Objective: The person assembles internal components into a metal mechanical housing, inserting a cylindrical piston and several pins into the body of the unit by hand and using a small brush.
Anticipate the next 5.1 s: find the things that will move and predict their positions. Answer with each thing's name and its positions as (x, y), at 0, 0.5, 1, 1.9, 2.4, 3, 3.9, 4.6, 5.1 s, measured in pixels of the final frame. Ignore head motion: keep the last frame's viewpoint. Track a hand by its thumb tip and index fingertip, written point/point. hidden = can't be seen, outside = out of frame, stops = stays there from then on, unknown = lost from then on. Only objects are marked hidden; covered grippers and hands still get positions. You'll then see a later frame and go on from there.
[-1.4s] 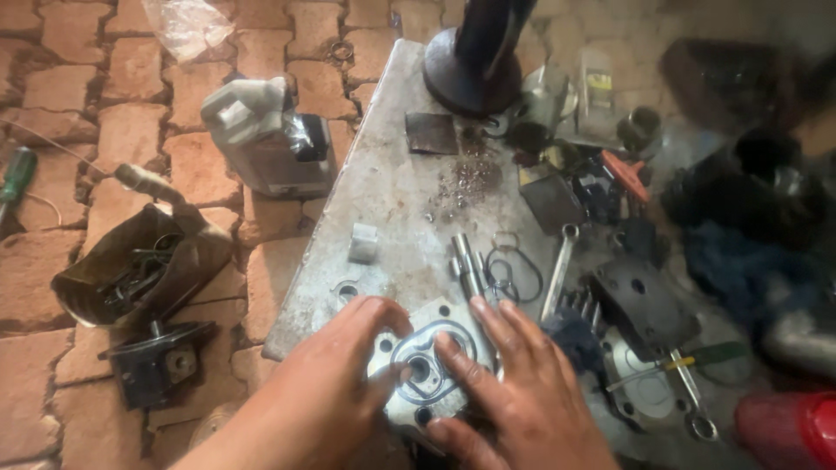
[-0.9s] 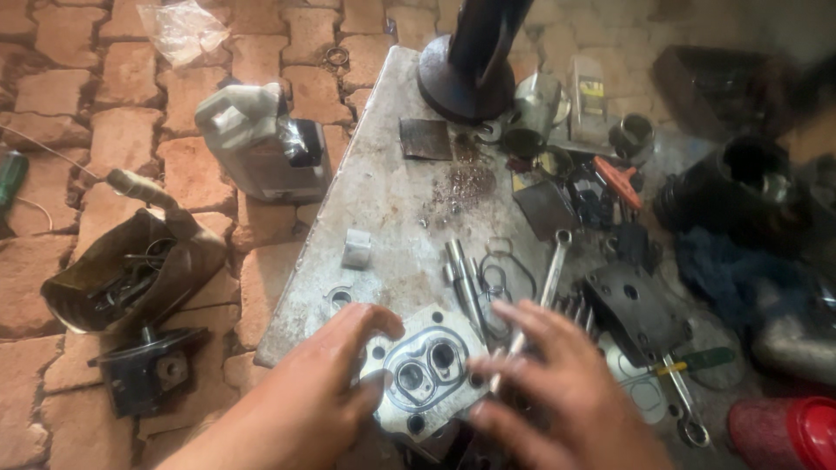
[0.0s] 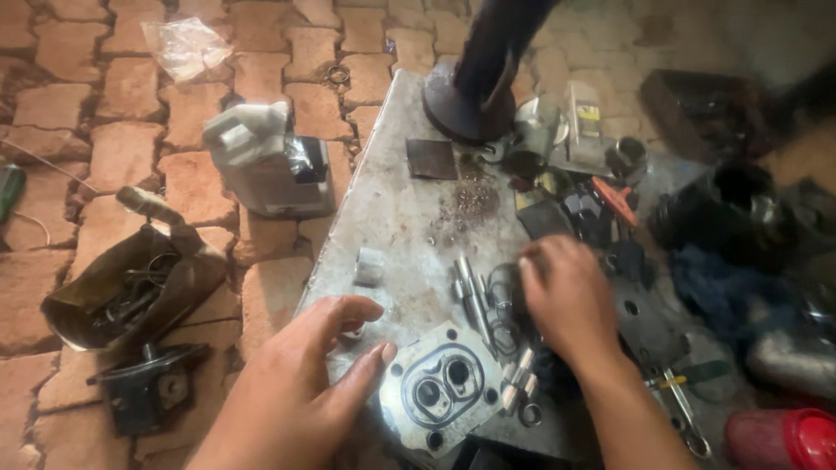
small black O-ring: (522, 265) (466, 372) (428, 390) stops
left hand: (384, 356)/(371, 315) (412, 383)/(409, 355) (414, 402)/(418, 381) (408, 404)/(418, 381) (410, 410)/(421, 375) (417, 415)/(424, 377) (420, 392)/(409, 336) (422, 379)/(414, 332) (418, 364)/(407, 326)
right hand: (527, 263)/(530, 256) (490, 387)/(486, 362) (446, 415)/(446, 376) (436, 428)/(442, 378) (442, 410)/(440, 386) (446, 413)/(443, 392) (452, 383)/(461, 361) (442, 383)/(457, 351) (456, 391)/(454, 354)

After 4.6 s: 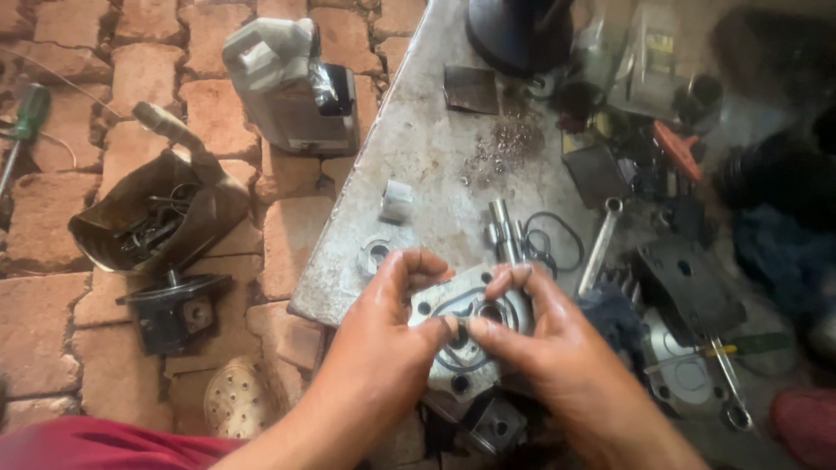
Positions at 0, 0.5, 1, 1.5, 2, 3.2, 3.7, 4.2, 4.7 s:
small black O-ring: hidden hidden hidden hidden hidden (541, 276) (547, 264) (484, 326) (484, 327)
left hand: (449, 323)/(444, 274) (447, 307)/(436, 268) (453, 315)/(438, 273) (434, 270)/(415, 245) (435, 279)/(419, 262) (443, 283)/(433, 271) (447, 289)/(432, 273) (466, 325)/(446, 285) (462, 323)/(446, 280)
right hand: (472, 328)/(489, 297) (485, 338)/(485, 301) (676, 273)/(665, 258) (564, 281)/(575, 266) (560, 264)/(568, 256) (555, 273)/(564, 267) (559, 268)/(562, 266) (508, 328)/(497, 314) (496, 333)/(498, 315)

